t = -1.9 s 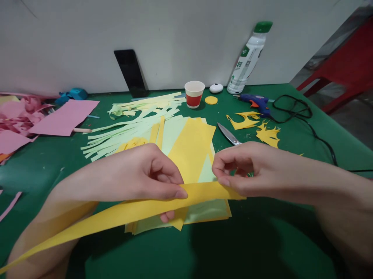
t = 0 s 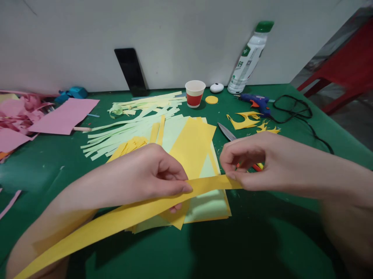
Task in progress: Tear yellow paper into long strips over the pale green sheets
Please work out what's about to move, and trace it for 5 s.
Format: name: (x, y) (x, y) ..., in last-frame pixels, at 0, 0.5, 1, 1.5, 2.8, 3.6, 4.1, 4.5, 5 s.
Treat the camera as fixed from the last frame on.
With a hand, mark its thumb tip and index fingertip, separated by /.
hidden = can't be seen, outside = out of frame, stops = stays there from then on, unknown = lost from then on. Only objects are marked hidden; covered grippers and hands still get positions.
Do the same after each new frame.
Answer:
long yellow paper strip: (140, 212) (137, 204) (144, 214) (139, 214) (148, 203) (191, 176) (189, 178) (192, 190) (214, 179)
left hand: (192, 189)/(174, 210) (187, 186)/(169, 206) (191, 186)/(174, 205) (189, 184)/(172, 206) (194, 185)/(173, 201) (188, 187)/(166, 197) (190, 188)/(164, 194) (193, 202)/(162, 194) (224, 186)/(203, 188)
right hand: (237, 177)/(241, 184) (237, 152)/(237, 157) (200, 177)/(197, 187) (220, 172)/(219, 180) (223, 167)/(242, 187) (271, 149)/(271, 163) (267, 153)/(282, 166) (248, 135)/(256, 143) (224, 110)/(228, 135)

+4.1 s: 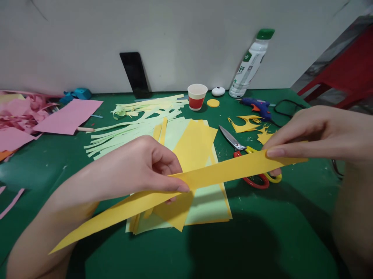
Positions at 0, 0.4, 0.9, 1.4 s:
long yellow paper strip: (192, 180) (196, 192) (217, 181) (223, 181)
left hand: (194, 189)/(168, 195) (196, 204)/(167, 194) (226, 188)/(206, 190) (232, 190)/(208, 194)
right hand: (269, 157)/(283, 170) (250, 139)/(258, 147) (227, 114)/(231, 139) (221, 124)/(239, 151)

